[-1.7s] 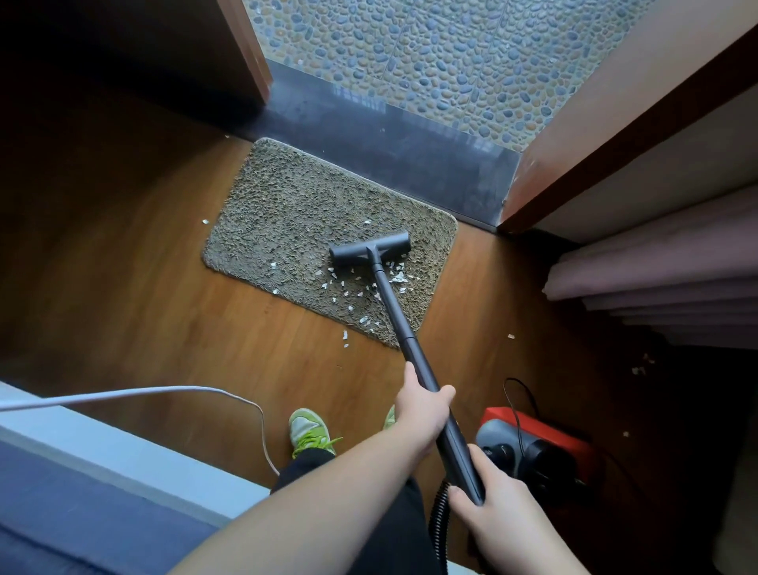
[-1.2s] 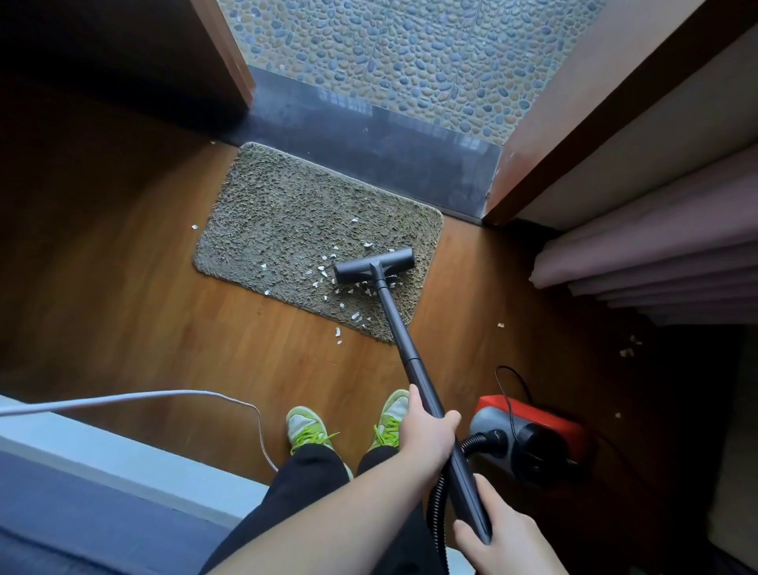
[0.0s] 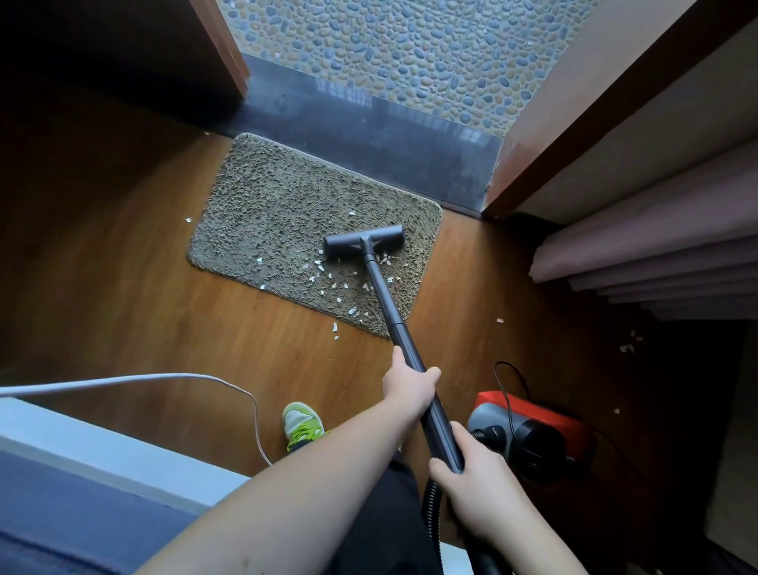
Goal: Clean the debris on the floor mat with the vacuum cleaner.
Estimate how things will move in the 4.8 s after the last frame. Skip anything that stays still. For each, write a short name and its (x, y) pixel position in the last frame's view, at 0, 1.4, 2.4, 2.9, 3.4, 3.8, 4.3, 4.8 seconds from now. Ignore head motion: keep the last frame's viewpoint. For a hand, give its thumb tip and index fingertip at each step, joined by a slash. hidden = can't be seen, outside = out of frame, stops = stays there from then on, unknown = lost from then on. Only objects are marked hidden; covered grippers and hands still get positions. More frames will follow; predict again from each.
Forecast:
black vacuum wand with floor nozzle: (409, 350) (412, 386) (382, 293) (382, 297) (400, 341) (389, 324) (370, 271) (372, 273)
left hand: (437, 367)/(396, 345) (437, 405)/(398, 377) (411, 308)/(385, 296) (411, 313)/(377, 295) (425, 358)/(387, 336) (415, 341)/(378, 322) (398, 286)/(374, 276) (399, 288)/(374, 278)
right hand: (433, 459)/(431, 441) (434, 517)/(427, 468) (397, 380)/(404, 377) (398, 383)/(405, 376) (425, 447)/(425, 430) (413, 425)/(417, 414) (385, 351)/(393, 350) (390, 353)/(396, 352)

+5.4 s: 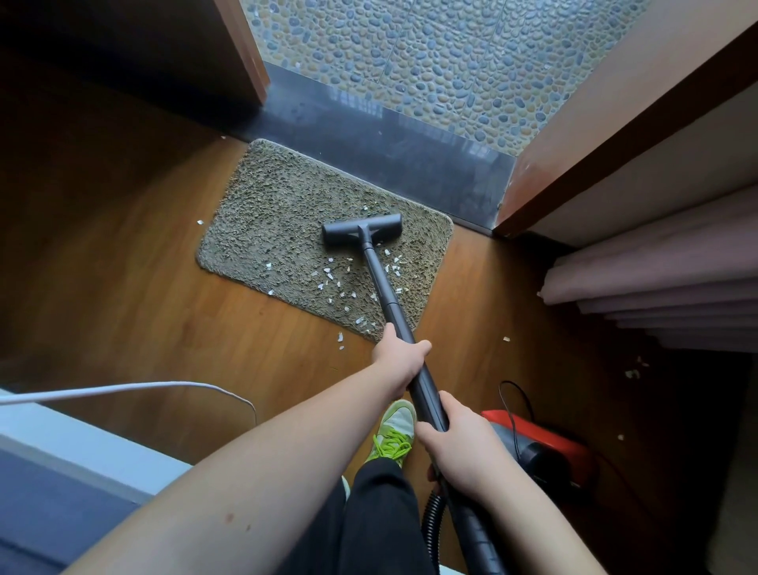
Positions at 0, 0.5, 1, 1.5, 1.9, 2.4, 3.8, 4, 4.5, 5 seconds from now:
black vacuum wand with floor nozzle: (400, 325) (392, 313) (386, 277) (391, 280) (396, 297) (400, 317) (424, 382) (420, 372) (406, 335) (412, 334)
left hand: (431, 341)/(391, 321) (421, 330)/(387, 311) (413, 294)/(384, 282) (414, 301)/(388, 290) (425, 315)/(399, 306) (432, 334)/(395, 317) (447, 400)/(406, 371) (442, 391)/(403, 363) (436, 352)/(397, 331) (437, 351)/(399, 330)
right hand: (418, 420)/(427, 408) (411, 408)/(419, 408) (403, 356)/(410, 356) (408, 363)/(415, 361) (413, 386)/(422, 385) (421, 411)/(428, 410) (448, 499)/(452, 483) (445, 488)/(446, 479) (431, 434)/(432, 431) (436, 431)/(437, 417)

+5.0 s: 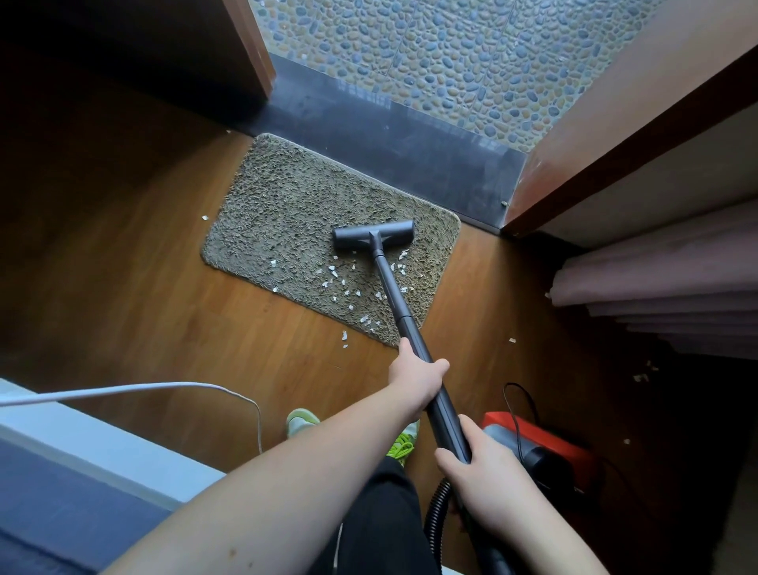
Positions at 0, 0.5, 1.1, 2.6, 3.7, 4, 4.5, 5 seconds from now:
black vacuum wand with floor nozzle: (416, 341) (424, 365) (412, 345) (292, 326) (328, 370) (310, 366) (284, 346) (296, 352)
left hand: (441, 359)/(402, 335) (450, 388)/(408, 361) (440, 364)/(400, 340) (329, 325)/(297, 325) (366, 372)/(329, 367) (351, 368)/(315, 362) (326, 346)/(291, 342) (332, 350)/(295, 347)
right hand: (437, 445)/(439, 430) (449, 481)/(454, 454) (429, 453)/(434, 441) (333, 406)/(332, 392) (380, 461)/(381, 446) (358, 461)/(364, 444) (328, 439)/(328, 424) (342, 439)/(346, 427)

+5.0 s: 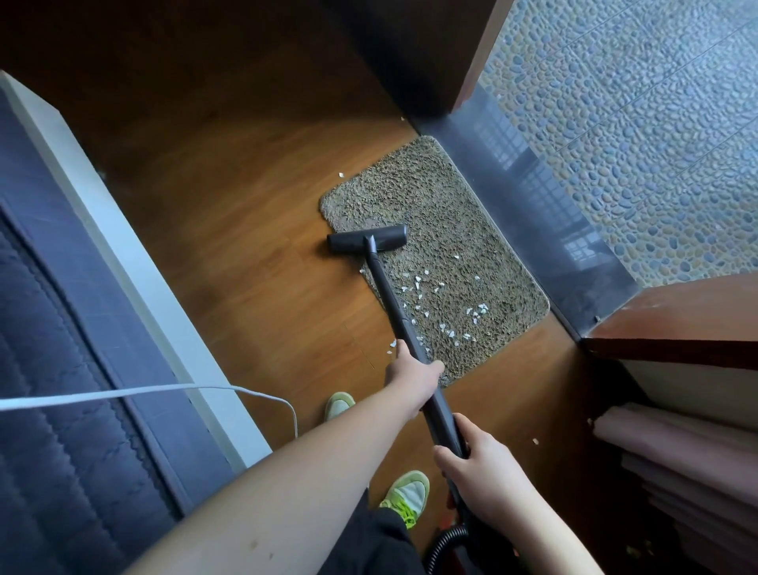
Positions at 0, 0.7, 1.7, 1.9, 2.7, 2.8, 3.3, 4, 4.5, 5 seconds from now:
black vacuum wand with floor nozzle: (413, 343) (442, 407) (471, 429) (469, 417) (459, 353) (459, 363) (457, 416) (457, 417) (456, 404) (460, 355)
left hand: (436, 359)/(397, 335) (464, 423)/(419, 392) (491, 451)/(445, 413) (488, 441)/(444, 403) (478, 372)/(437, 343) (479, 382)/(437, 351) (475, 435)/(431, 401) (475, 436)/(432, 401) (473, 425)/(431, 391) (480, 378)/(446, 352)
right hand: (437, 446)/(439, 436) (479, 521)/(479, 498) (505, 561)/(505, 534) (503, 546)/(501, 521) (484, 461)/(489, 461) (486, 474)/(488, 469) (490, 546)/(490, 512) (489, 547)/(493, 527) (487, 524)/(493, 501) (488, 466)/(491, 464)

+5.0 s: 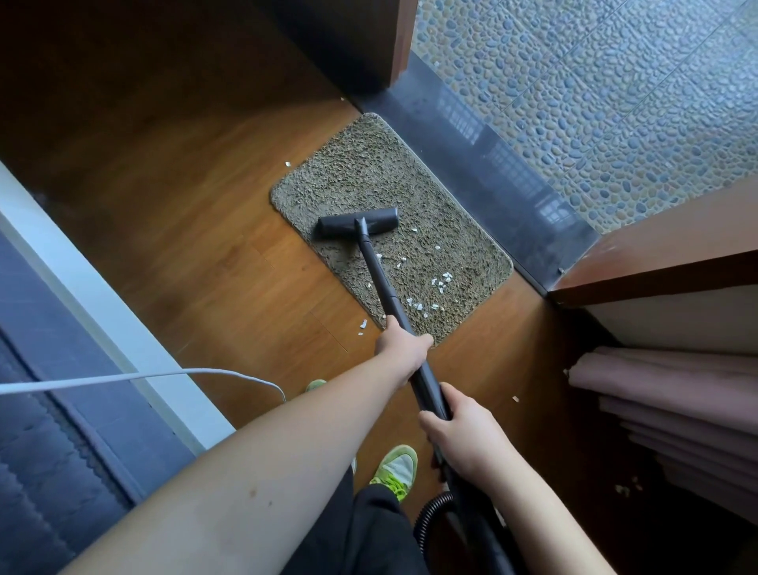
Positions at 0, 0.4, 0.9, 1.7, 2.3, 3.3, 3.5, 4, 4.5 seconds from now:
black vacuum wand with floor nozzle: (398, 315) (406, 327) (425, 370) (450, 414) (433, 362) (433, 349) (439, 371) (448, 407) (447, 398)
left hand: (425, 336)/(393, 318) (429, 347)/(391, 323) (448, 390)/(407, 362) (471, 436)/(428, 400) (456, 380)/(415, 351) (456, 372)/(415, 343) (461, 396)/(419, 362) (466, 432)/(426, 394) (463, 424)/(424, 388)
right hand: (425, 415)/(429, 414) (432, 428)/(435, 420) (454, 484)/(454, 468) (484, 542)/(489, 512) (458, 470)/(460, 465) (459, 454)/(465, 433) (463, 488)/(464, 467) (467, 534)/(465, 484) (466, 528)/(462, 501)

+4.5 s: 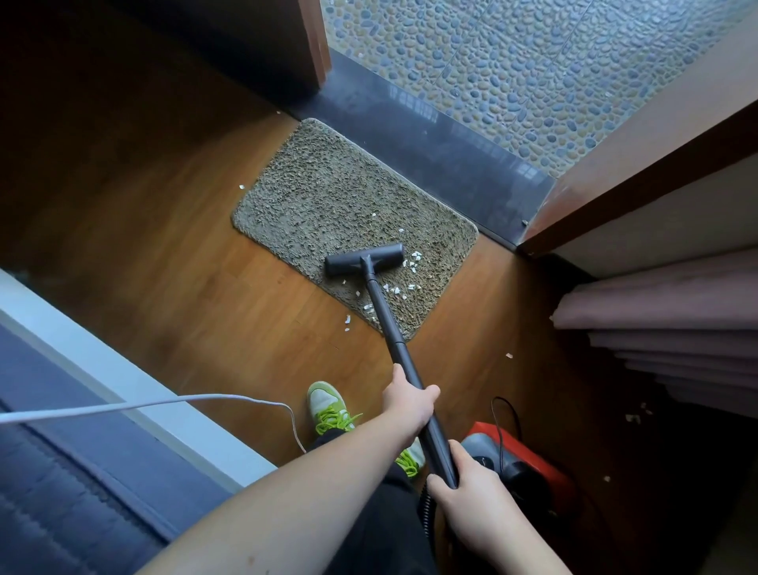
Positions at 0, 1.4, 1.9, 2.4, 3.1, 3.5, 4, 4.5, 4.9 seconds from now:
black vacuum wand with floor nozzle: (406, 364) (333, 286) (329, 269) (287, 229) (260, 222) (256, 204) (252, 226) (274, 211) (254, 215)
left hand: (430, 385)/(393, 362) (350, 323)/(338, 304) (348, 308)/(338, 294) (298, 272)/(297, 250) (265, 262)/(273, 235) (252, 244)/(270, 216) (238, 260)/(261, 239) (266, 243)/(274, 233) (246, 243)/(257, 237)
right hand: (431, 473)/(427, 451) (295, 366)/(303, 366) (292, 343)/(295, 344) (215, 281)/(218, 280) (166, 260)/(178, 257) (150, 229)/(160, 229) (139, 231)/(165, 237) (177, 215)/(182, 218) (166, 218)/(182, 221)

